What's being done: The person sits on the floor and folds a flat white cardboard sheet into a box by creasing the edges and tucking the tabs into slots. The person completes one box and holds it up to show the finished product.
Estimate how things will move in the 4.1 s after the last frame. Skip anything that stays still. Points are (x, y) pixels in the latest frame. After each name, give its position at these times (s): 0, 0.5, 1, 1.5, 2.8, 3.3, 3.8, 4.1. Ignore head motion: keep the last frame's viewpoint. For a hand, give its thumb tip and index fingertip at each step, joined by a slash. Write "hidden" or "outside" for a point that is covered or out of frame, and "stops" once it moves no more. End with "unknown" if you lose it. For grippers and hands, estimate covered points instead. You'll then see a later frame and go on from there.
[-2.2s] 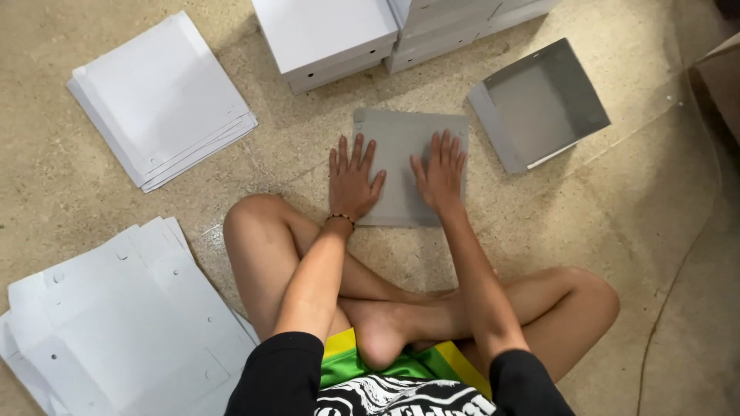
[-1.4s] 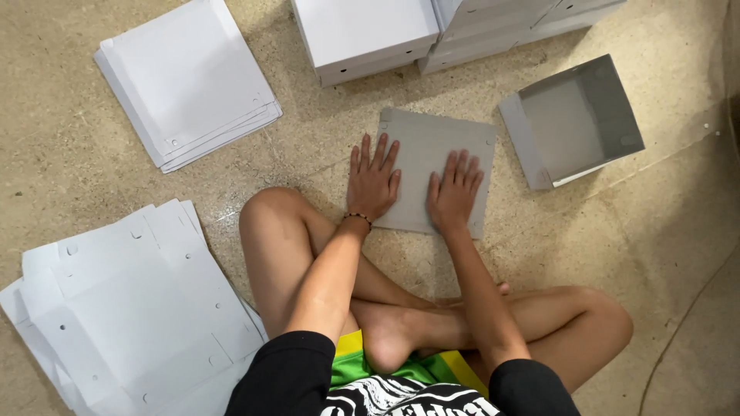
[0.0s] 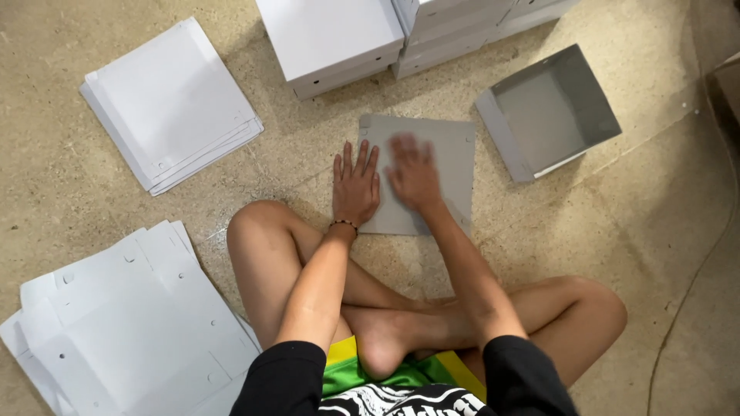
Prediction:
left hand: (376, 174)/(378, 148) (377, 173)/(378, 147) (379, 177)/(372, 153) (374, 228)/(369, 220) (403, 252)/(406, 230) (399, 248)/(404, 229) stops
right hand: (387, 170)/(391, 140) (393, 208)/(398, 177) (459, 224)/(477, 206) (435, 238)/(438, 230) (440, 227)/(457, 223) (426, 254)/(420, 232) (425, 255)/(421, 234) (449, 249)/(454, 225)

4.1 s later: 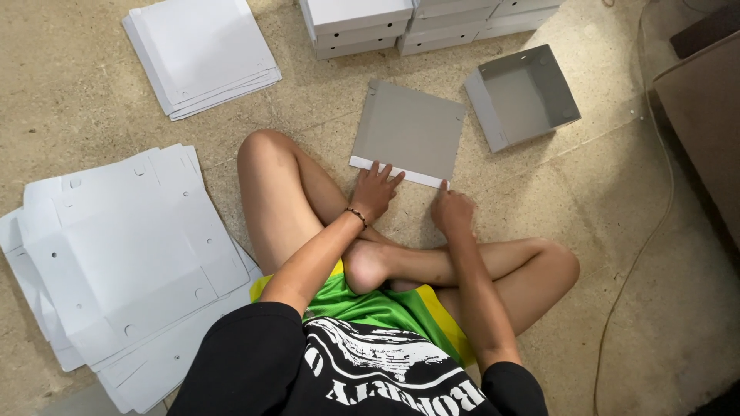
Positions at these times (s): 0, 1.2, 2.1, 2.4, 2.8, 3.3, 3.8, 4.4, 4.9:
grey and white cardboard lid sheet: (408, 134) (413, 135) (422, 153) (418, 153) (416, 151) (410, 149) stops
left hand: (395, 192)/(402, 176) (397, 193)/(406, 176) (381, 182)/(385, 157) (371, 173)/(379, 153) (416, 193)/(398, 156) (432, 208)/(438, 181) (430, 207)/(438, 183) (431, 210)/(436, 184) (376, 202)/(382, 184)
right hand: (440, 201)/(446, 184) (425, 200)/(430, 178) (457, 192)/(478, 182) (450, 192)/(460, 179) (430, 194)/(445, 180) (433, 201)/(442, 179) (442, 143)/(451, 125) (437, 213)/(440, 190) (423, 220)/(415, 196)

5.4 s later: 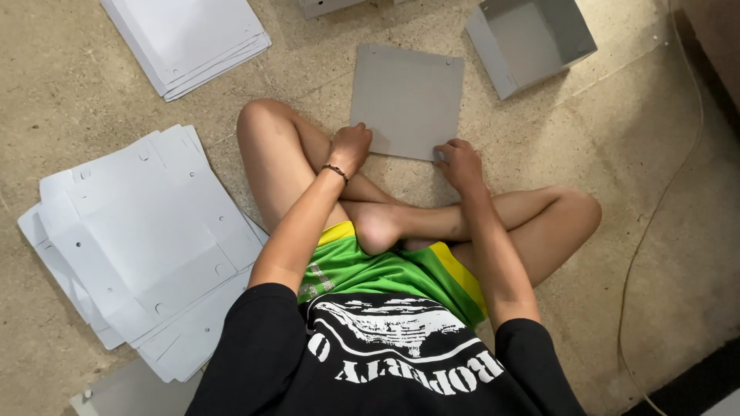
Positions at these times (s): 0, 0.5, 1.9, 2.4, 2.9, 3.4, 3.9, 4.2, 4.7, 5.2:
left hand: (364, 146)/(362, 143) (364, 133)/(367, 121) (383, 150)/(377, 143) (369, 125)/(367, 90) (364, 122)/(371, 89) (429, 145)/(433, 125) (435, 149)/(440, 130) stops
right hand: (438, 161)/(437, 150) (438, 144)/(453, 132) (414, 164)/(425, 143) (463, 135)/(489, 127) (438, 142)/(449, 121) (434, 142)/(446, 121) (440, 137)/(447, 113) (443, 120)/(453, 93) (443, 158)/(446, 136) (440, 148)/(445, 135)

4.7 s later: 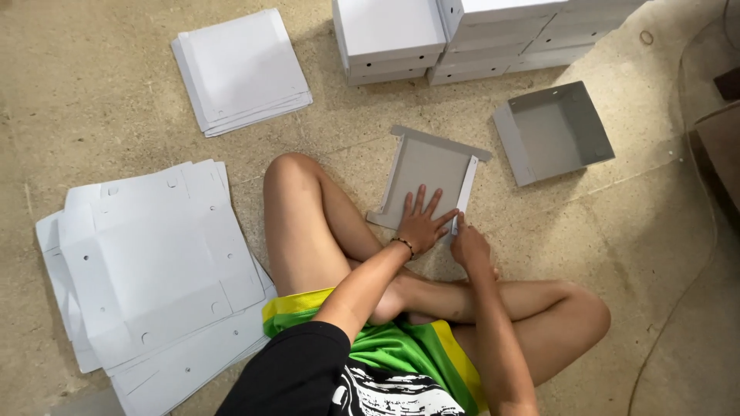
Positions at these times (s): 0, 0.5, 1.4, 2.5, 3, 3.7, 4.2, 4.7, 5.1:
right hand: (457, 237)/(463, 216) (455, 226)/(462, 213) (451, 231)/(462, 214) (451, 227)/(461, 213) (463, 190)/(471, 175) (456, 216)/(462, 208) (452, 239)/(462, 222) (469, 244)/(472, 238) (464, 249)/(466, 245)

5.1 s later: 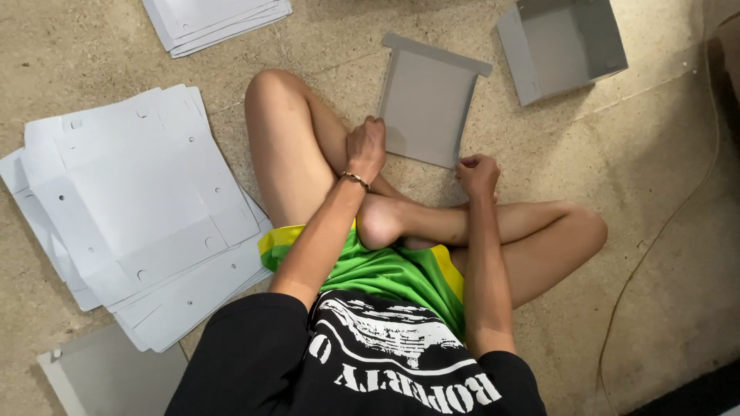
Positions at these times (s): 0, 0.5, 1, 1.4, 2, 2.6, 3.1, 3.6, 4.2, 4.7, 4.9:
grey and white cardboard lid sheet: (428, 104) (428, 103) (425, 102) (428, 101) (426, 97) (429, 98) (429, 94) (428, 97) (425, 94) (416, 92) (416, 91)
left hand: (374, 141)/(378, 134) (370, 131)/(374, 125) (358, 135)/(363, 141) (375, 130)/(367, 127) (366, 120)/(366, 111) (375, 125)/(374, 131) (373, 133)/(374, 134) (375, 129)/(371, 132) (439, 161)/(436, 151) (440, 160)/(443, 149) (442, 152)/(439, 148)
right hand: (460, 166)/(462, 162) (453, 168)/(456, 162) (455, 168)/(456, 161) (452, 169)/(452, 161) (457, 154)/(456, 151) (458, 162)/(463, 146) (464, 152)/(467, 147) (454, 156)/(456, 157) (457, 157)/(459, 153) (452, 152)/(450, 156) (452, 149)/(447, 154)

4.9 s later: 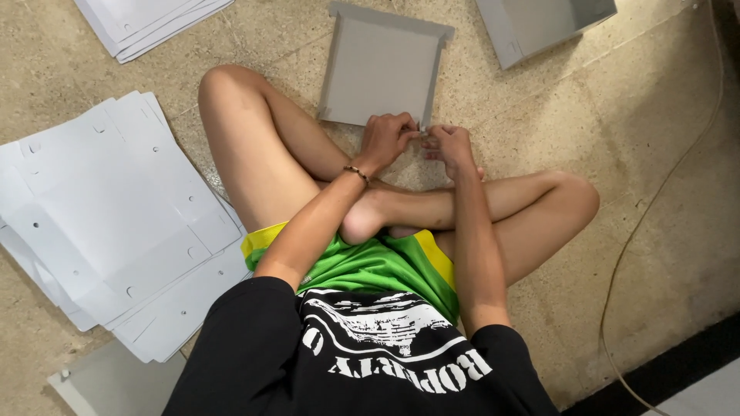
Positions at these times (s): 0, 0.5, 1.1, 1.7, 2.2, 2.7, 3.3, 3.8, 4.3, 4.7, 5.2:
grey and white cardboard lid sheet: (382, 69) (380, 66) (380, 66) (380, 66) (378, 66) (377, 67) (372, 59) (371, 87) (403, 76) (424, 45) (405, 76)
left hand: (416, 133)/(413, 130) (414, 127)/(423, 113) (412, 127)/(422, 114) (413, 127)/(422, 115) (414, 129)/(420, 116) (413, 131)/(420, 118) (408, 127)/(420, 109) (419, 139)/(450, 81) (429, 155)/(428, 140) (441, 81)/(432, 63) (431, 99)/(437, 85)
right hand: (428, 128)/(425, 133) (428, 120)/(425, 124) (430, 120)/(426, 121) (430, 119)/(427, 121) (428, 118)/(426, 122) (424, 119)/(425, 127) (420, 130)/(418, 113) (430, 116)/(461, 80) (480, 93)/(478, 90) (423, 121)/(459, 97) (447, 120)/(455, 106)

